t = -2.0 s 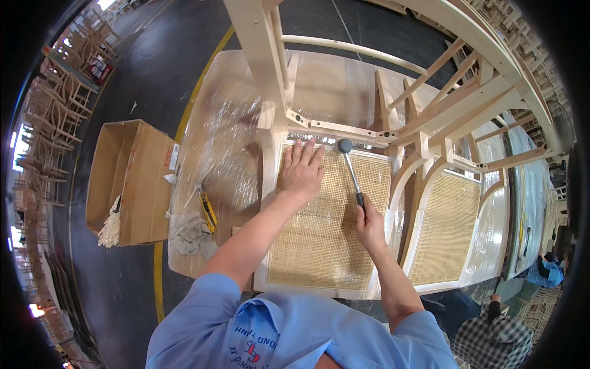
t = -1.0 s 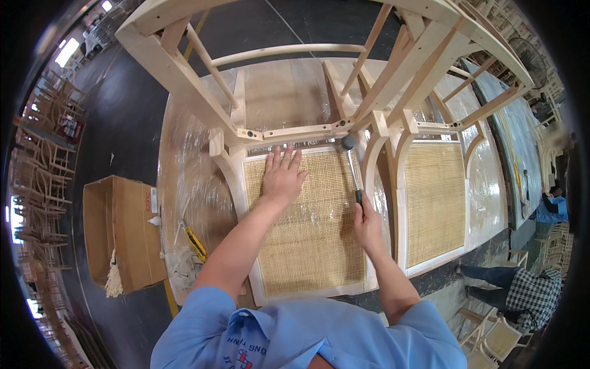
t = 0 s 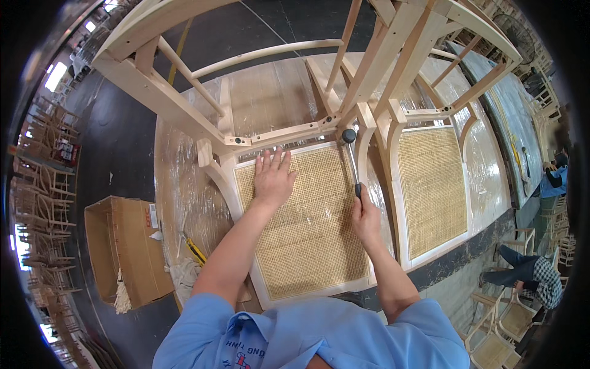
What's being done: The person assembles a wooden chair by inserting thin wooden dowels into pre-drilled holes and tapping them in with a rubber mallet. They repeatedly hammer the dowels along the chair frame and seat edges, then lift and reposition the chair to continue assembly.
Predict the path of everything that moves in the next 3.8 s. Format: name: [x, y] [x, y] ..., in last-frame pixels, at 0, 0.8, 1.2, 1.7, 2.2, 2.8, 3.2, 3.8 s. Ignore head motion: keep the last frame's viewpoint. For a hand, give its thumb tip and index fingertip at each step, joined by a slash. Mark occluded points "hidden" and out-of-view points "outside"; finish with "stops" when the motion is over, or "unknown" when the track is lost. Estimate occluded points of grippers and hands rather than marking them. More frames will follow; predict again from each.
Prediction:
rubber mallet with metal shaft: [354, 165] [328, 170] [305, 170] [264, 182] [361, 163] [333, 164] [308, 254] [215, 269]
small flat wooden block: [244, 293] [244, 293] [244, 293] [244, 293] [244, 293] [244, 293] [231, 275] [217, 262]
right hand: [357, 199]/[362, 183] [339, 201]/[342, 184] [321, 202]/[320, 184] [288, 209]/[284, 190] [358, 199]/[365, 181] [345, 196]/[347, 181] [329, 283]/[325, 267] [221, 288]/[224, 284]

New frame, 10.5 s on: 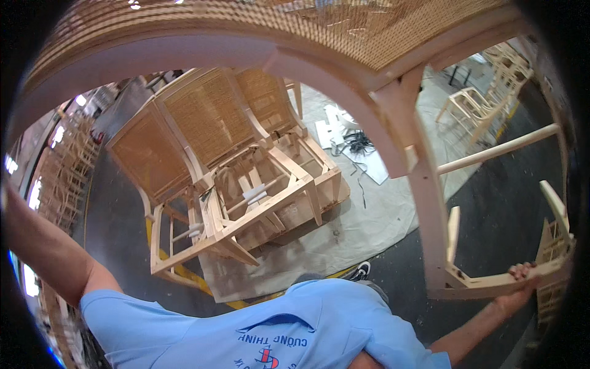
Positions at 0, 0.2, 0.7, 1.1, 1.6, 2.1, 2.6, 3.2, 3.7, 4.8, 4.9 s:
wooden chair frame with woven cane back: [433, 69] [394, 73] [359, 74] [322, 84] [303, 101] [306, 95] [306, 98] [311, 121] [314, 118] [310, 118] [308, 117]
right hand: [536, 271]/[532, 260] [504, 208]/[495, 204] [443, 163]/[435, 168] [400, 153]/[394, 161] [383, 156]/[375, 167] [371, 160]/[368, 168] [366, 166]/[367, 171] [361, 173]/[359, 180] [365, 174]/[363, 182] [360, 174]/[360, 180] [359, 173]/[358, 179]

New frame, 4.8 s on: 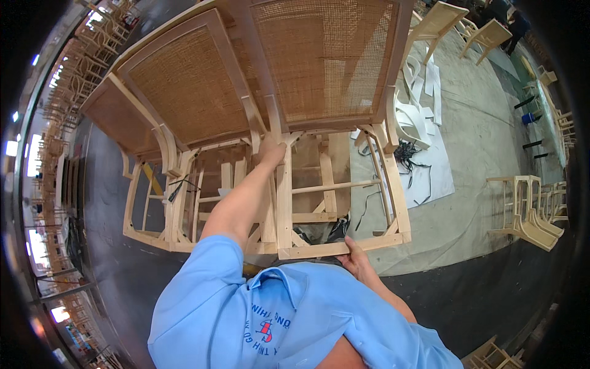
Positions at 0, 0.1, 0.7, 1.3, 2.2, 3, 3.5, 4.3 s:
left hand: [282, 143]/[272, 134] [281, 140]/[272, 132] [283, 151]/[274, 147] [285, 147]/[268, 139] [274, 236]/[253, 240] [250, 233]/[248, 232] [246, 236]/[244, 236] [248, 241]/[242, 245]
right hand: [345, 234]/[342, 237] [345, 232]/[342, 235] [347, 239]/[344, 240] [397, 228]/[393, 234] [382, 211]/[383, 203] [387, 205]/[384, 202] [387, 208]/[384, 206] [389, 210]/[386, 209]

